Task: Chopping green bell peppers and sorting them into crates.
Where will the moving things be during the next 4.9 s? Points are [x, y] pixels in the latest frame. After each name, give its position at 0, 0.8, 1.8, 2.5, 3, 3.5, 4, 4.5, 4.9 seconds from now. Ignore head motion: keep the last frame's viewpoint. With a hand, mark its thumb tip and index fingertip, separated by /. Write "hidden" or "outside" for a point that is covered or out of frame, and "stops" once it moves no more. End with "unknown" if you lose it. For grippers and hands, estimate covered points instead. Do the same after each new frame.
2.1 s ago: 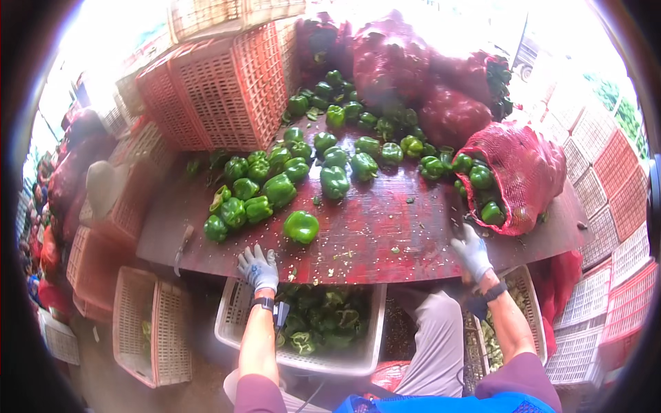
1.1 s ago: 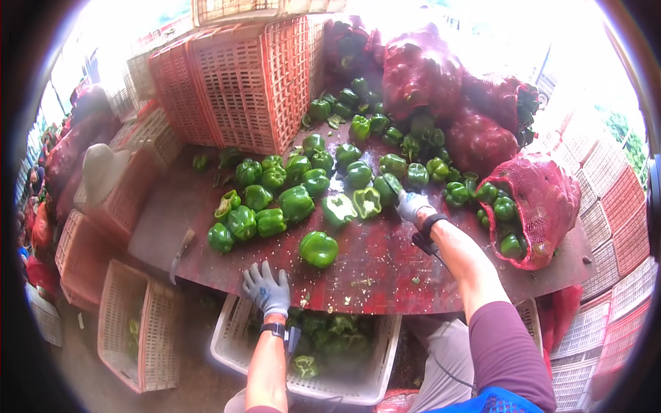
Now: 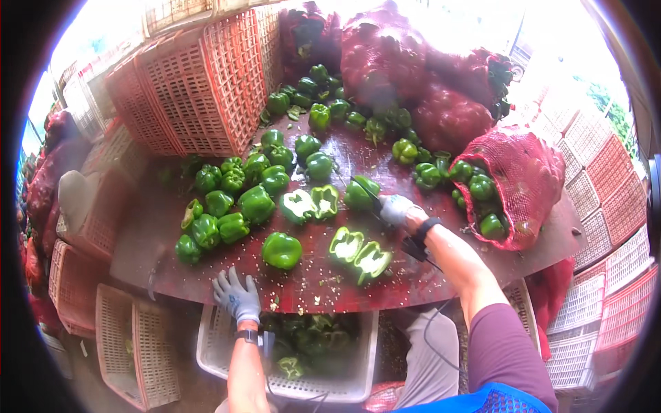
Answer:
cleaver with wooden handle: [367, 193] [412, 207] [442, 176] [425, 196] [428, 136] [418, 179] [400, 139] [405, 171] [317, 164]
green bell pepper: [428, 176] [428, 176] [428, 176] [415, 194] hidden hidden hidden hidden hidden
left hand: [247, 280]/[230, 269] [249, 277]/[233, 267] [239, 283]/[225, 272] [237, 285]/[222, 275] [234, 287]/[219, 278] [239, 284]/[226, 272] [239, 286]/[224, 274] [244, 284]/[227, 272] unknown
right hand: [378, 212]/[379, 208] [402, 225]/[403, 219] [421, 186]/[426, 187] [423, 216]/[425, 224] [429, 161]/[434, 157] [427, 208]/[428, 206] [419, 161]/[417, 155] [419, 190]/[419, 182] [339, 168]/[341, 168]

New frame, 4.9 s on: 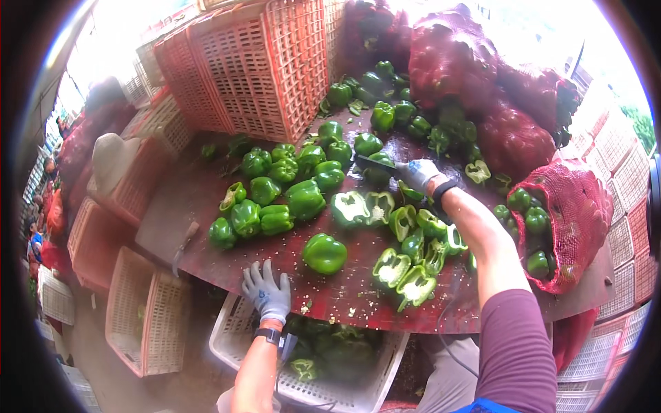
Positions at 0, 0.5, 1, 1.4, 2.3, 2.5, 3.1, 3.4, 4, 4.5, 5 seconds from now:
cleaver with wooden handle: [376, 166] [390, 180] [364, 220] [338, 227] [293, 192] [274, 203] [263, 181] [266, 219] [233, 215] [237, 162] [262, 188]
green bell pepper: [379, 167] [388, 180] hidden hidden hidden hidden hidden hidden hidden hidden hidden
green bell pepper: [246, 218] [246, 218] [246, 218] [246, 218] [246, 218] [246, 218] [246, 218] [261, 218] hidden hidden hidden
right hand: [399, 175]/[400, 174] [410, 199]/[411, 195] [359, 254]/[359, 245] [358, 260]/[360, 248] [320, 207]/[320, 200] [297, 217]/[301, 211] [277, 206]/[288, 205] [275, 239]/[288, 233] [236, 229]/[246, 226] [256, 189]/[260, 180] [276, 200]/[282, 192]

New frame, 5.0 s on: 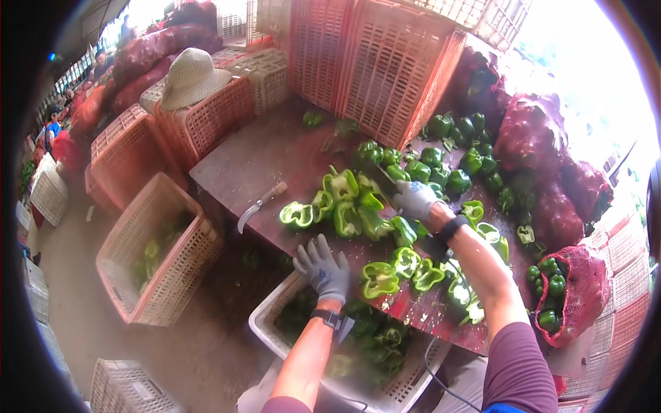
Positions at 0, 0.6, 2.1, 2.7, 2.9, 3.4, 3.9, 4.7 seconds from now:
cleaver with wooden handle: [380, 182] [372, 173] [428, 195] [433, 168] [418, 179] [457, 177] [477, 156] [444, 152]
left hand: [338, 256]/[318, 237] [336, 258]/[317, 239] [328, 257]/[312, 240] [327, 257]/[311, 241] [329, 257]/[313, 241] [336, 254]/[321, 237] [323, 257]/[308, 242] [324, 259]/[309, 244]
right hand: [394, 198]/[396, 193] [386, 186]/[388, 183] [440, 213]/[441, 215] [428, 182]/[430, 182] [415, 212]/[420, 209] [459, 204]/[458, 201] [475, 176]/[476, 176] [436, 178]/[436, 172]

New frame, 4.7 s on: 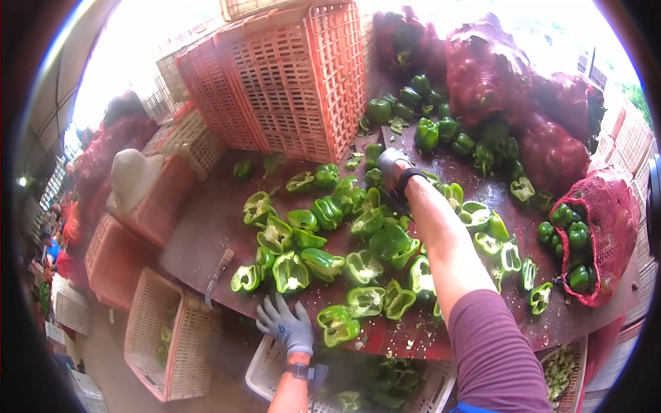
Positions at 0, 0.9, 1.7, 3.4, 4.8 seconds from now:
cleaver with wooden handle: [384, 140] [420, 109] [436, 106] [507, 146] [487, 134]
green bell pepper: [427, 134] [437, 148] hidden hidden hidden
left hand: [295, 307]/[275, 297] [287, 310]/[267, 301] [283, 311]/[264, 302] [280, 310]/[262, 301] [287, 304]/[269, 296]
right hand: [387, 172]/[386, 165] [423, 135]/[425, 129] [446, 129]/[448, 124] [497, 158]/[494, 156] [495, 162]/[495, 163]

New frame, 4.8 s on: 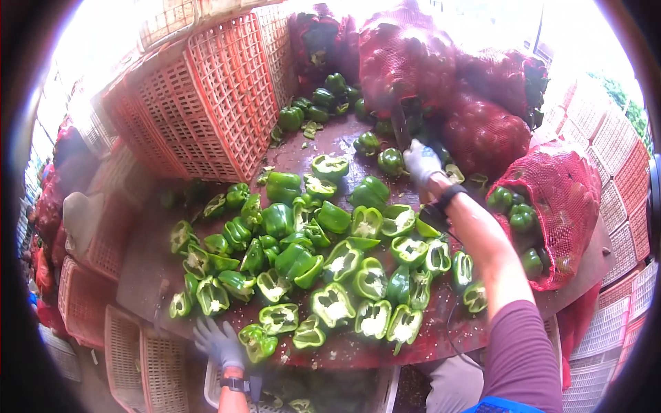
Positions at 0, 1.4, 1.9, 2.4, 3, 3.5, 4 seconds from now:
cleaver with wooden handle: [401, 127] [392, 121] [418, 143] [395, 173] [505, 296] [511, 311] [511, 311]
green pepper half: [475, 297] [475, 297] [475, 297] [475, 297] [475, 297] [481, 302] [360, 410]
left hand: [224, 325]/[208, 319] [222, 327]/[205, 321] [229, 326]/[211, 320] [219, 323]/[204, 318] [237, 337]/[218, 329] [352, 397]/[344, 380] outside/[350, 393]
right hand: [411, 156]/[413, 156] [400, 144]/[402, 142] [406, 169]/[407, 167] [414, 197]/[410, 191] [508, 316]/[514, 304] [485, 308]/[499, 296] outside/[350, 410]

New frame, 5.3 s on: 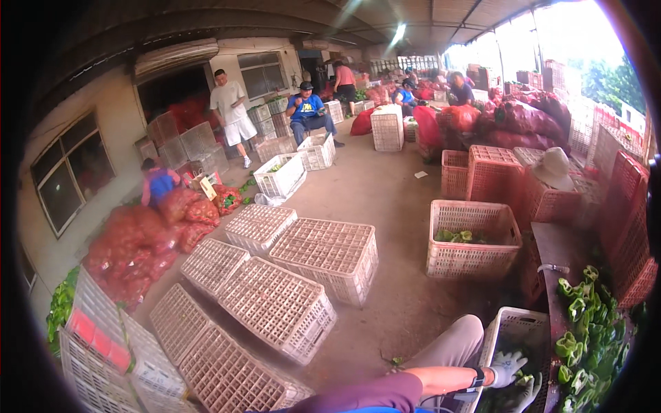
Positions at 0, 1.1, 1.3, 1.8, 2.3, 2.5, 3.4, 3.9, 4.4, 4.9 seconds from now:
green pepper half: [519, 378] [512, 393] [494, 385] [494, 385] hidden hidden hidden hidden hidden hidden
light green pepper half: [570, 349] [570, 349] [570, 349] [556, 360] [539, 388] [537, 388] [518, 399] [514, 391] [485, 386] hidden
left hand: [518, 379]/[521, 365] [513, 394]/[530, 373] [546, 354]/[559, 329] [547, 350]/[552, 342] [530, 387]/[538, 377] [528, 391]/[541, 379] [522, 390]/[526, 395] [522, 382]/[525, 387] [517, 379]/[520, 372] [505, 395]/[497, 402]
right hand: [529, 380]/[538, 368] [522, 412]/[521, 412] outside [517, 409]/[519, 406] [527, 393]/[542, 390] [528, 394]/[535, 396] [522, 402]/[522, 400] outside unknown

